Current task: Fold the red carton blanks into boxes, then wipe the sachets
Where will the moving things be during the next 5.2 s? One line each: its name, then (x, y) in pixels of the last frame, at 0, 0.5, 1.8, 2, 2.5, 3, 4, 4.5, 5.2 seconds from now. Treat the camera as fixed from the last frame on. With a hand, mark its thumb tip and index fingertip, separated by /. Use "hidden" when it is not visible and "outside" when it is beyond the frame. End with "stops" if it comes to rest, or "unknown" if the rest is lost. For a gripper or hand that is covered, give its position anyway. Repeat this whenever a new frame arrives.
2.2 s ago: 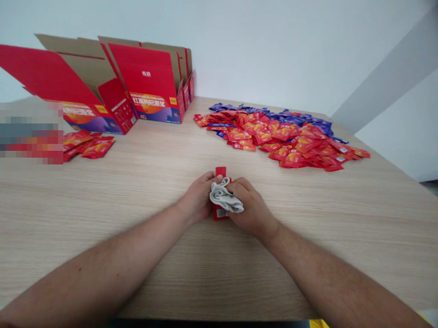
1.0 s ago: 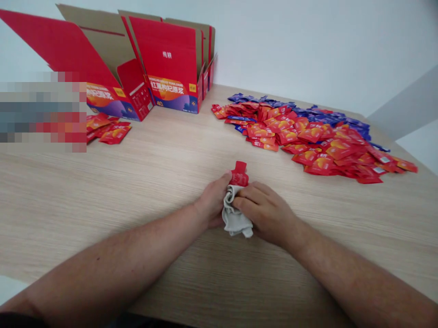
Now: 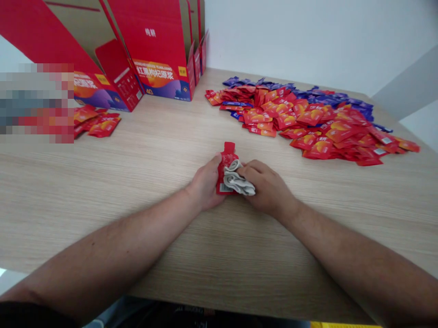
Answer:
white wiping cloth: (237, 179) (248, 165) (235, 189) (272, 146) (259, 155) (246, 163) (242, 160) (245, 162) (264, 153)
red sachet: (227, 170) (235, 182) (235, 174) (234, 182) (136, 112) hidden hidden hidden hidden
red sachet: hidden hidden hidden hidden hidden hidden hidden (232, 128) (227, 176)
left hand: (222, 155)/(240, 163) (235, 160)/(248, 166) (233, 159)/(243, 166) (236, 163)/(245, 167) (138, 122)/(142, 113) (177, 124)/(178, 115) (256, 121)/(253, 111) (237, 132)/(236, 125) (220, 150)/(239, 167)
right hand: (233, 192)/(228, 188) (243, 173)/(240, 167) (240, 179)/(236, 173) (264, 153)/(264, 153) (262, 160)/(257, 154) (252, 166)/(247, 161) (248, 166)/(244, 159) (251, 166)/(246, 160) (261, 157)/(258, 151)

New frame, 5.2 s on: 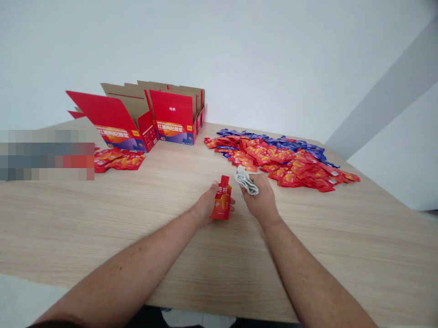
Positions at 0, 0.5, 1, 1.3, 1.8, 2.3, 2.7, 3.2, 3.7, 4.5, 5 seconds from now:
white wiping cloth: (246, 181) (235, 193) (234, 196) (231, 201) (231, 200) (224, 206) (219, 216) (225, 207) (226, 204) (239, 193) (252, 187)
red sachet: (222, 200) (224, 208) (223, 207) (222, 209) (222, 206) (219, 198) (220, 196) (219, 197) (218, 196) (226, 214) (226, 204)
left hand: (216, 180)/(230, 192) (224, 184)/(235, 200) (223, 184)/(233, 197) (222, 185)/(233, 201) (221, 182)/(232, 193) (214, 185)/(229, 186) (215, 185)/(231, 188) (213, 185)/(228, 185) (212, 183)/(227, 184) (229, 192)/(238, 202) (232, 197)/(229, 194)
right hand: (244, 184)/(241, 180) (234, 198)/(230, 193) (231, 204)/(228, 200) (230, 206)/(225, 203) (229, 207)/(224, 203) (224, 211)/(221, 208) (221, 216)/(219, 213) (223, 213)/(220, 208) (223, 211)/(221, 208) (235, 197)/(234, 192) (244, 189)/(246, 187)

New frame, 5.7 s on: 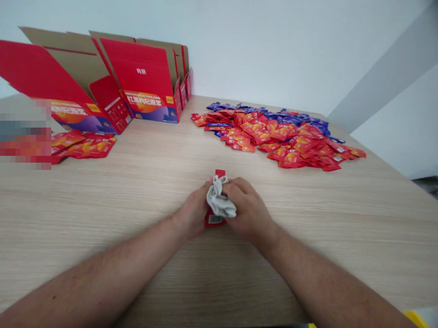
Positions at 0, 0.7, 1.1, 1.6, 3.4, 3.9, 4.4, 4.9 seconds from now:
white wiping cloth: (220, 199) (224, 190) (239, 177) (219, 196) hidden (229, 185) stops
red sachet: (217, 200) (215, 203) (220, 204) (211, 192) hidden hidden hidden hidden
left hand: (213, 178)/(231, 182) (211, 175)/(233, 182) (215, 176)/(235, 190) (203, 173)/(219, 171) (11, 117)/outside (178, 159)/(182, 151) (219, 142)/(218, 132) (227, 130)/(222, 130)
right hand: (219, 200)/(215, 196) (220, 198)/(217, 195) (229, 185)/(229, 181) (216, 204)/(212, 201) unknown

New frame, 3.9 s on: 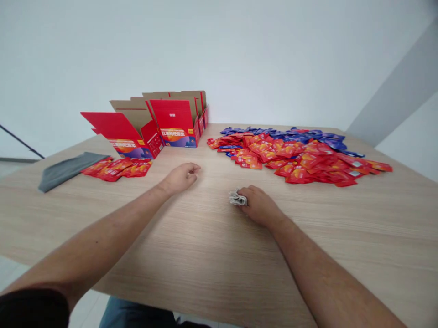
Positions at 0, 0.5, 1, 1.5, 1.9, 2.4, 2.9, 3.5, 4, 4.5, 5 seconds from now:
white wiping cloth: (237, 199) (235, 198) (235, 198) (231, 203) (227, 221) (234, 214) (234, 205) (222, 223) (218, 221) (228, 203) (229, 201)
red sachet: (245, 155) (245, 155) (245, 155) (216, 178) (209, 205) (217, 200) (225, 214) (221, 214) (221, 208) (221, 220) (222, 221)
left hand: (195, 176)/(199, 170) (230, 161)/(229, 153) (237, 151)/(232, 150) (213, 166)/(211, 163) (214, 180)/(211, 177) (216, 188)/(229, 191) (219, 188)/(233, 197) (221, 190)/(235, 197) (218, 193)/(232, 193) (221, 194)/(234, 196) (221, 195)/(235, 198)
right hand: (241, 202)/(237, 199) (240, 203)/(236, 197) (240, 202)/(235, 196) (236, 207)/(229, 204) (225, 230)/(219, 226) (222, 221)/(218, 211) (232, 206)/(231, 203) (226, 216)/(219, 213) (222, 217)/(216, 214) (227, 208)/(223, 206) (226, 209)/(222, 206)

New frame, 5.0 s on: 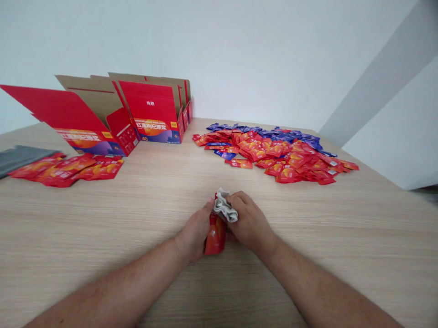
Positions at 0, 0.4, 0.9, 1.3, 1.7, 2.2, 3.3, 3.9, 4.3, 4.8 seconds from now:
white wiping cloth: (224, 207) (213, 231) (226, 213) (232, 202) (217, 219) (220, 212) (249, 188) (210, 230) (225, 213) (221, 214)
red sachet: (216, 231) (213, 231) (215, 238) (218, 234) (211, 219) (206, 209) hidden (209, 237) (215, 229) (214, 214)
left hand: (214, 200)/(231, 202) (215, 199)/(231, 202) (216, 199)/(232, 207) (220, 203)/(237, 212) (207, 193)/(220, 192) (200, 187)/(215, 188) unknown
right hand: (222, 217)/(217, 214) (219, 223)/(213, 221) (224, 215)/(221, 212) (229, 207)/(227, 203) (214, 230)/(210, 226) (215, 226)/(212, 223) (240, 189)/(241, 186) (214, 230)/(210, 227) (220, 215)/(220, 212) (215, 228)/(213, 226)

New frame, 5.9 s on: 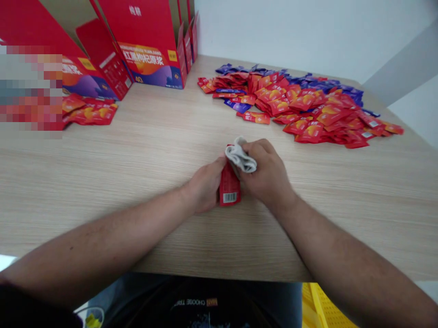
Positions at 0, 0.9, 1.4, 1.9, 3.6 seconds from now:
white wiping cloth: (240, 156) (217, 187) (229, 170) (256, 147) (229, 159)
red sachet: (229, 180) (220, 163) (219, 166) (197, 152) hidden
left hand: (225, 153)/(243, 155) (213, 144)/(234, 146) (211, 141)/(232, 141) (211, 148)/(216, 144) (249, 115)/(252, 109)
right hand: (233, 161)/(232, 156) (221, 184)/(218, 182) (226, 174)/(223, 171) (251, 149)/(251, 150) (236, 165)/(231, 159)

